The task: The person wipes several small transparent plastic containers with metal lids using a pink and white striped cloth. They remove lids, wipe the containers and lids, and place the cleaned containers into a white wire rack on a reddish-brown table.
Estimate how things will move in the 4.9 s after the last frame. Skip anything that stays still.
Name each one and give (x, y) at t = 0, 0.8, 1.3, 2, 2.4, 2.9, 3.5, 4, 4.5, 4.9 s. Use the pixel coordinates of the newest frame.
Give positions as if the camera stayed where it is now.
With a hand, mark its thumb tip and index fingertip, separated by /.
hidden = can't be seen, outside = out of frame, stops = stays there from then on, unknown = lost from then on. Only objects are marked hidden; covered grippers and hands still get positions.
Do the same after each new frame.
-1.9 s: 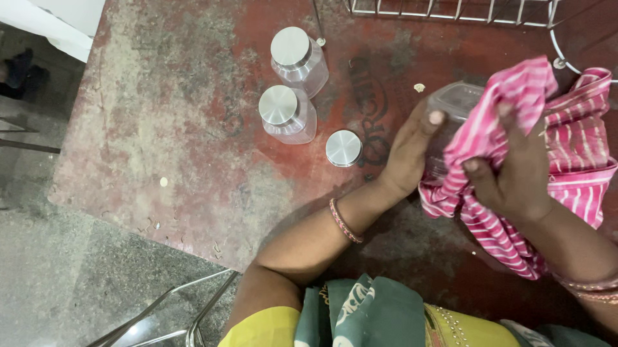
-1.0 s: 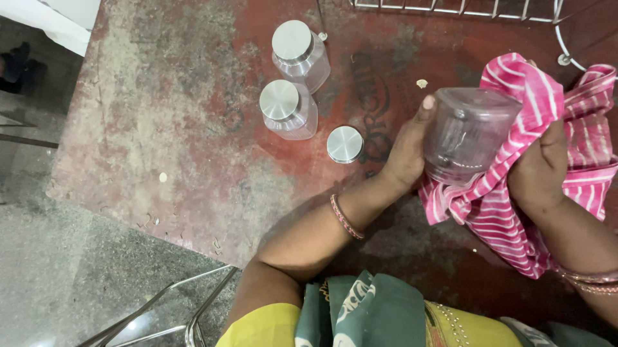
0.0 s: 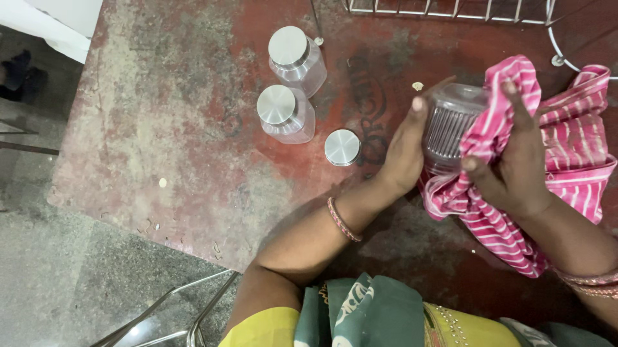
clear ribbed plastic jar without lid: (458, 128) (447, 135) (458, 143) (455, 143) (460, 141) (446, 137) (450, 141) (449, 138) (454, 138) (461, 134)
left hand: (424, 106)/(451, 89) (426, 105)/(458, 112) (441, 110)/(469, 119) (451, 114)/(470, 115) (460, 119)/(473, 121) (432, 107)/(461, 118) (430, 107)/(461, 116) (416, 104)/(453, 114) (417, 104)/(461, 114) (428, 105)/(447, 98)
right hand: (478, 156)/(514, 90) (472, 145)/(481, 107) (509, 127)/(514, 107) (466, 151)/(493, 110) (510, 120)/(511, 112) (468, 155)/(495, 101) (480, 142)/(501, 102) (460, 184)/(496, 96) (512, 125)/(500, 112) (509, 133)/(509, 109)

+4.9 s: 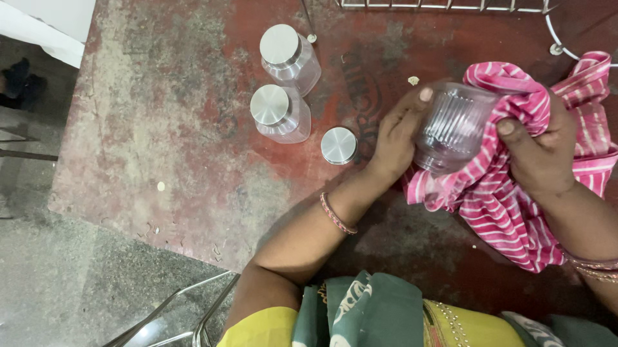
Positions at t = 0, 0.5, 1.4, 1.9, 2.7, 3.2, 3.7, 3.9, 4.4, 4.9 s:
clear ribbed plastic jar without lid: (456, 127) (444, 128) (447, 131) (440, 129) (440, 126) (446, 127) stops
left hand: (421, 98)/(441, 91) (436, 110)/(447, 83) (433, 105)/(455, 95) (420, 99)/(451, 98) (409, 94)/(445, 101) (411, 93)/(449, 98) (429, 107)/(443, 80) (438, 111)/(446, 75) (436, 109)/(449, 79) (435, 109)/(451, 77)
right hand: (504, 124)/(504, 99) (459, 157)/(488, 97) (492, 118)/(494, 102) (457, 166)/(483, 89) (463, 161)/(482, 93) (498, 117)/(501, 109) (481, 119)/(487, 103) (461, 150)/(478, 91) (481, 120)/(486, 103) (503, 107)/(494, 109)

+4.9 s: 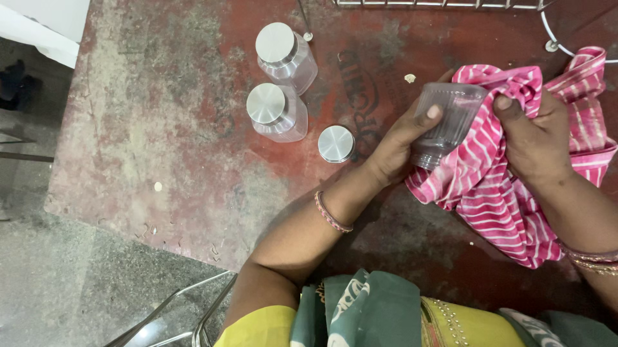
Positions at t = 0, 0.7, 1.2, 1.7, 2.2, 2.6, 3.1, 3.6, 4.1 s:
left hand: (433, 109)/(450, 76) (446, 115)/(452, 74) (417, 98)/(447, 93) (464, 127)/(442, 80) (427, 110)/(440, 88) (439, 123)/(451, 84) (421, 115)/(448, 90) (403, 105)/(439, 102) (410, 106)/(445, 106)
right hand: (502, 107)/(493, 108) (499, 110)/(494, 101) (466, 162)/(484, 81) (500, 103)/(504, 91) (458, 155)/(485, 78) (504, 111)/(498, 109) (469, 147)/(482, 97) (467, 149)/(478, 96) (500, 109)/(488, 101)

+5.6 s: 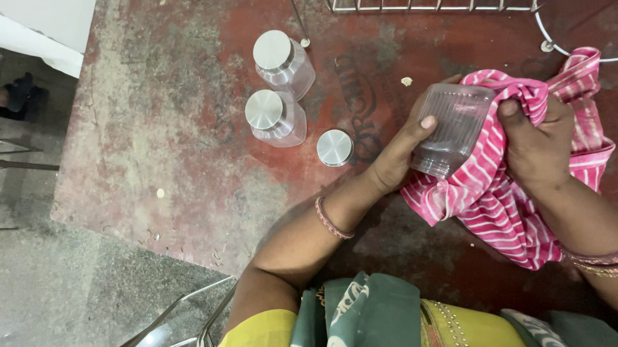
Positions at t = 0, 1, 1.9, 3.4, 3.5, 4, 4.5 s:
clear ribbed plastic jar without lid: (450, 128) (447, 127) (453, 119) (454, 123) (455, 130) (463, 133) (440, 107)
pink and white striped cloth: (504, 166) (506, 166) (505, 163) (515, 158) (513, 162) (515, 170) (504, 170)
left hand: (434, 118)/(457, 79) (425, 117)/(453, 83) (450, 128)/(440, 87) (471, 165)/(450, 85) (467, 161)/(453, 92) (468, 171)/(450, 99) (441, 134)/(425, 93)
right hand: (503, 104)/(493, 98) (471, 146)/(484, 91) (486, 122)/(501, 90) (453, 170)/(459, 128) (439, 173)/(440, 138) (513, 111)/(491, 110) (460, 155)/(455, 119)

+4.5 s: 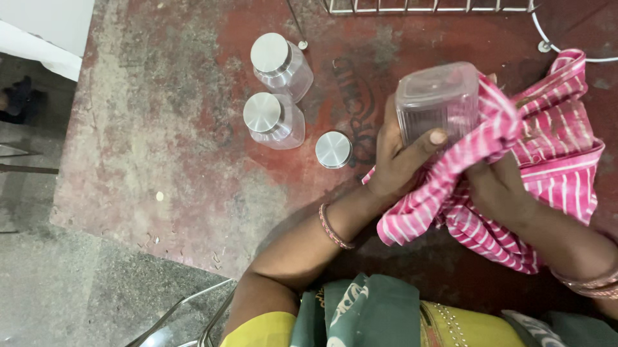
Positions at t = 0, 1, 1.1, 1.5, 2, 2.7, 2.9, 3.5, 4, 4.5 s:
clear ribbed plastic jar without lid: (437, 109) (442, 126) (441, 130) (421, 100) (420, 98) (396, 92) (402, 92) (413, 103) (402, 95) (413, 107)
pink and white striped cloth: (502, 172) (503, 174) (499, 176) (496, 173) (509, 151) (509, 152) (514, 153) (511, 158) (489, 170) (496, 172)
left hand: (439, 136)/(423, 95) (436, 135)/(431, 89) (425, 131)/(429, 91) (378, 92)/(399, 76) (392, 94)/(388, 79) (371, 91)/(366, 78) (371, 91)/(375, 77) (397, 105)/(394, 78) (367, 91)/(401, 72) (379, 101)/(399, 86)
right hand: (458, 157)/(453, 121) (484, 142)/(472, 121) (488, 139)/(475, 123) (472, 133)/(461, 143) (538, 106)/(550, 92) (462, 150)/(450, 119) (524, 107)/(529, 89) (453, 176)/(447, 152) (449, 160)/(448, 138) (456, 164)/(455, 158)

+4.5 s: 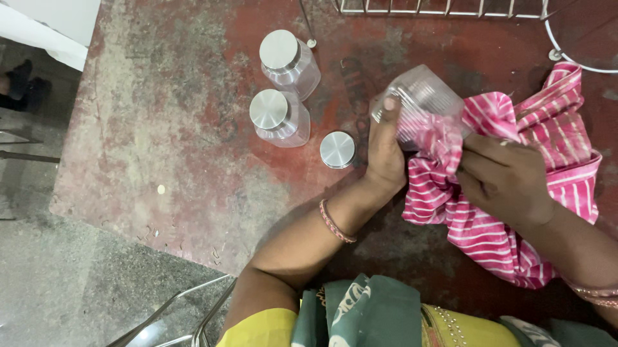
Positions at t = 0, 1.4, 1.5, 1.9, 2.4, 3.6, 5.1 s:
clear ribbed plastic jar without lid: (421, 109) (426, 108) (427, 106) (413, 101) (443, 108) (441, 109) (458, 112)
left hand: (388, 102)/(408, 88) (387, 107)/(400, 82) (383, 102)/(398, 77) (375, 98)/(385, 82) (407, 104)/(414, 90) (417, 120)/(405, 89) (454, 145)/(438, 78)
right hand: (461, 167)/(462, 161) (456, 164)/(441, 140) (456, 158)/(451, 137) (434, 177)/(473, 131) (482, 144)/(491, 136) (468, 183)/(460, 159) (479, 165)/(468, 142)

